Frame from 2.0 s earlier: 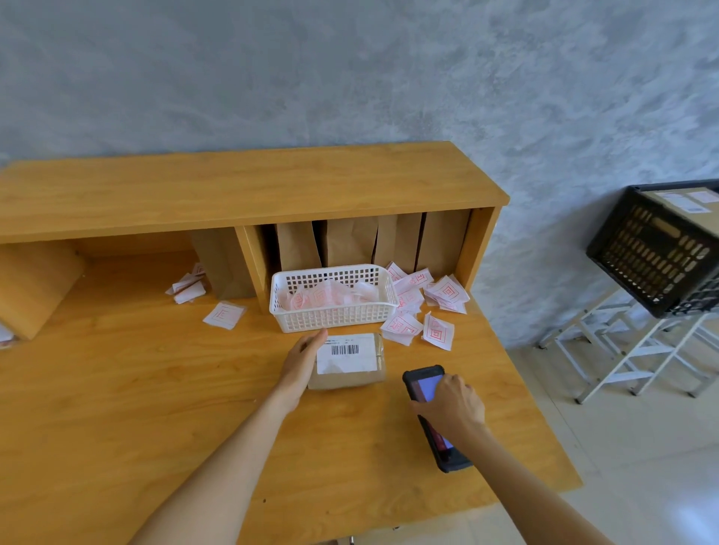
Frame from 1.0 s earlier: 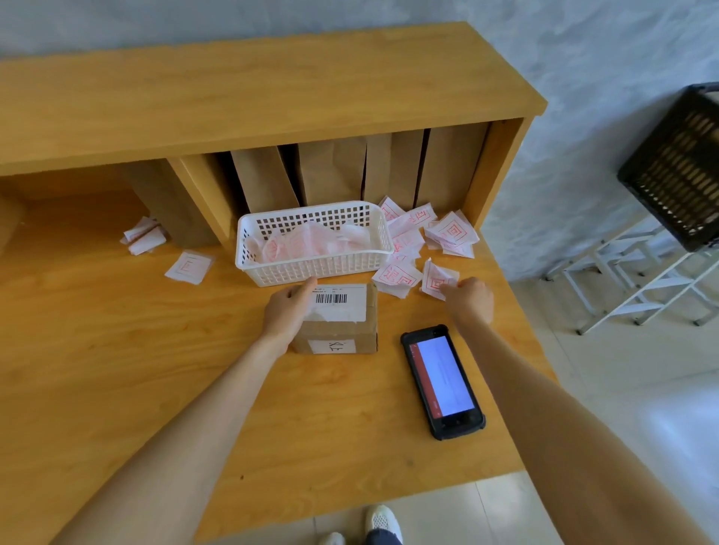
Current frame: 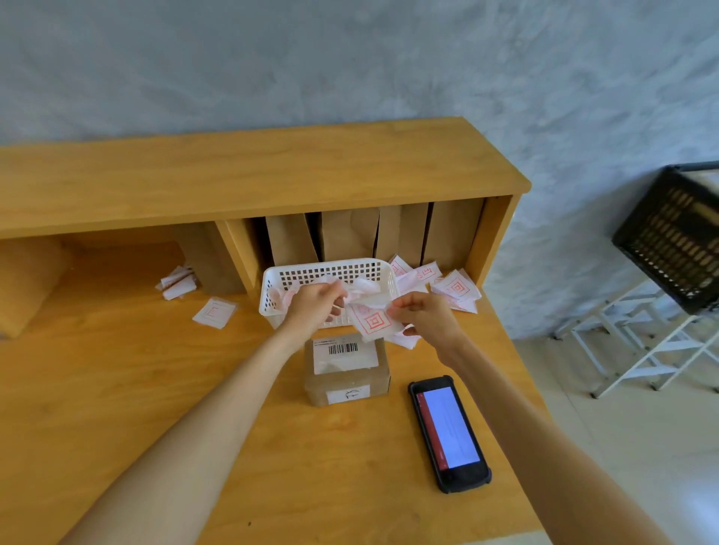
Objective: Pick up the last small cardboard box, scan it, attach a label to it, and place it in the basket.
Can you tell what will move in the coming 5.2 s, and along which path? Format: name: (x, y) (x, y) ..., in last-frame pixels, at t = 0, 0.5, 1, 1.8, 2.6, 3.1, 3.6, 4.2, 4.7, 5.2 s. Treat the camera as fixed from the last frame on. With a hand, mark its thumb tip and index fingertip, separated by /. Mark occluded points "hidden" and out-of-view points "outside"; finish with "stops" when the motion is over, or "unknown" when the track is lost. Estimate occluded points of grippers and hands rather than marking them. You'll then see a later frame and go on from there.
white label with red characters: (374, 319) (333, 317) (349, 301) (350, 301) (334, 339) (345, 377) stops
white label backing paper: hidden (326, 289) (305, 289) hidden hidden hidden hidden hidden hidden hidden
left hand: (339, 282)/(347, 297) (328, 294)/(328, 293) (290, 268)/(292, 270) (347, 284)/(342, 286) (312, 319)/(319, 332) (323, 355)/(314, 377) (323, 358)/(317, 379) (323, 353)/(321, 372) (331, 359)/(314, 376) (349, 392)/(324, 377)
right hand: (389, 309)/(390, 310) (342, 300)/(342, 293) (366, 289)/(362, 285) (354, 287)/(353, 285) (360, 329)/(362, 339) (376, 363)/(383, 379) (376, 367)/(380, 379) (376, 361)/(381, 369) (367, 366)/(381, 367) (355, 388)/(373, 364)

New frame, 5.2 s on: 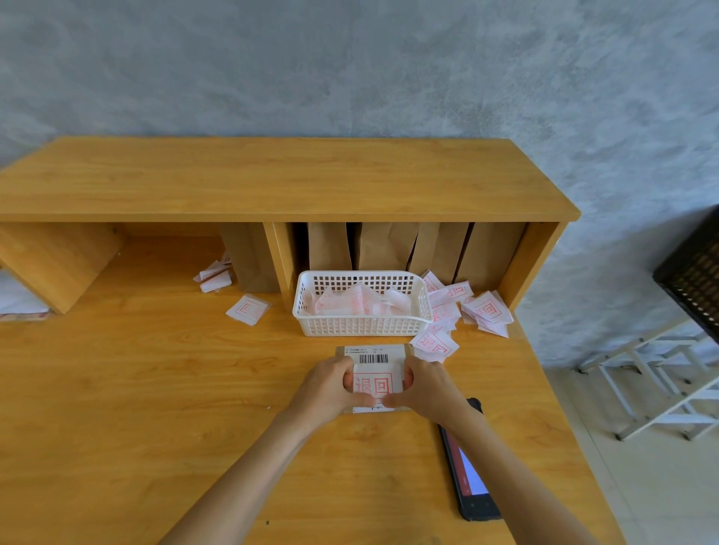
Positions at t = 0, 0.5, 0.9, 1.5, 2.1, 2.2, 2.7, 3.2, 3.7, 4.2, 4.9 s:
small cardboard box with barcode: (374, 376) (375, 378) (375, 377) (375, 377) (376, 377) (376, 377) (380, 379) (380, 379) (380, 379) (384, 381) (380, 399)
white label with red characters: (373, 385) (374, 388) (374, 385) (374, 385) (375, 381) (375, 381) (380, 383) (380, 383) (380, 383) (385, 386) (377, 409)
left hand: (377, 403)/(353, 386) (352, 409)/(345, 391) (375, 400)/(368, 359) (364, 398)/(351, 349) (345, 342)/(356, 362) (344, 341)/(351, 361) (358, 348)/(343, 323) (375, 399)/(359, 355) (368, 364)/(345, 329) (362, 354)/(358, 364) (365, 371)/(360, 368)
right hand: (382, 400)/(403, 378) (405, 402)/(412, 386) (406, 431)/(389, 365) (408, 410)/(404, 349) (445, 367)/(444, 335) (446, 369)/(444, 339) (430, 376)/(419, 324) (413, 399)/(401, 349) (421, 377)/(414, 323) (456, 350)/(459, 328) (467, 365)/(466, 324)

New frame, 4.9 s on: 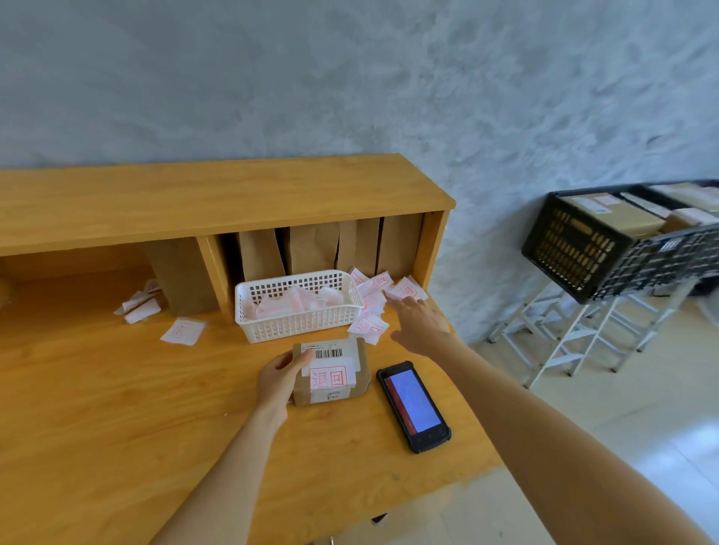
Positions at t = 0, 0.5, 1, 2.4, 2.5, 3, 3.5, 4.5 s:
small cardboard box with barcode: (331, 371) (360, 334) (591, 294) outside outside outside outside outside
white label with red characters: (330, 378) (358, 337) (597, 295) outside outside outside outside outside
left hand: (315, 351)/(309, 351) (338, 304)/(331, 310) (579, 249)/(561, 253) outside outside outside outside outside
right hand: (396, 328)/(390, 297) (452, 315)/(455, 286) outside outside outside outside outside outside

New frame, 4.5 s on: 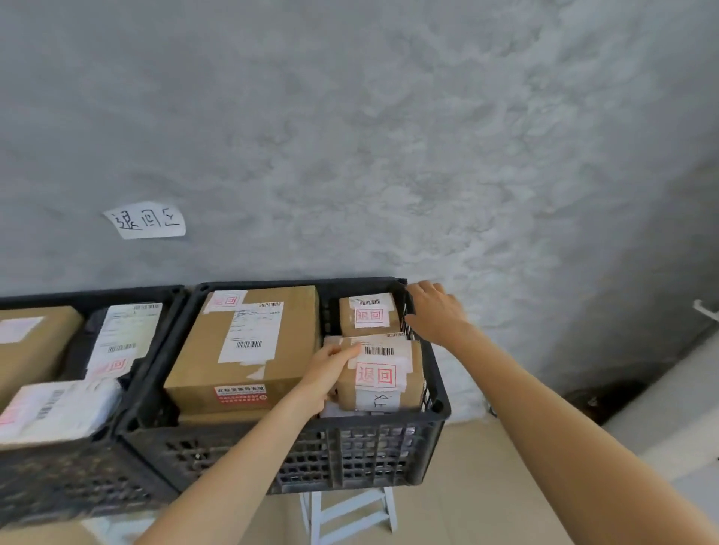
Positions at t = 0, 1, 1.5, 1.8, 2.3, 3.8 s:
small cardboard box with barcode: (381, 374) (382, 391) (383, 391) (385, 391) (385, 385) (379, 382)
white label with red characters: (379, 375) (384, 401) (384, 401) (385, 401) (384, 390) hidden
left hand: (361, 346)/(357, 351) (368, 365)/(358, 375) (372, 365)/(361, 369) (370, 366)/(360, 371) (370, 355)/(361, 362) (367, 357)/(363, 327)
right hand: (409, 311)/(409, 284) (400, 320)/(399, 302) (389, 343)/(371, 339) (382, 358)/(369, 347) (380, 348)/(372, 338) (385, 299)/(383, 292)

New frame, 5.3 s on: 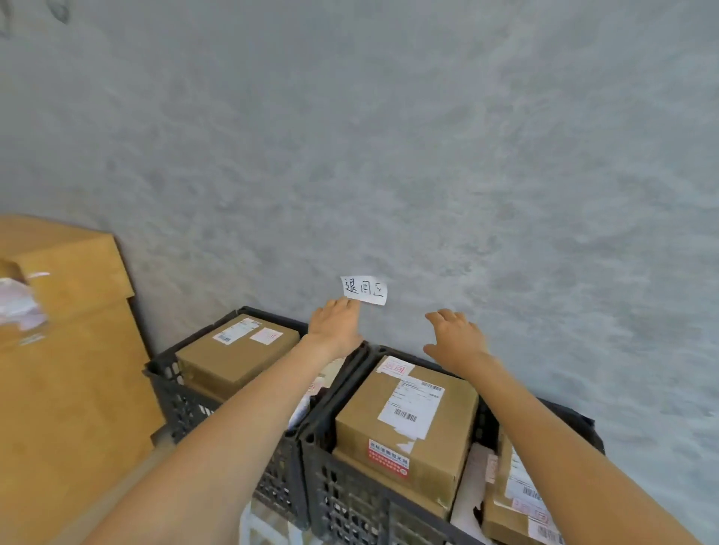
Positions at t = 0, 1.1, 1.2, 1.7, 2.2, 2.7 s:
left hand: (358, 332)/(355, 306) outside outside outside outside outside
right hand: (427, 341)/(429, 311) outside outside outside outside outside

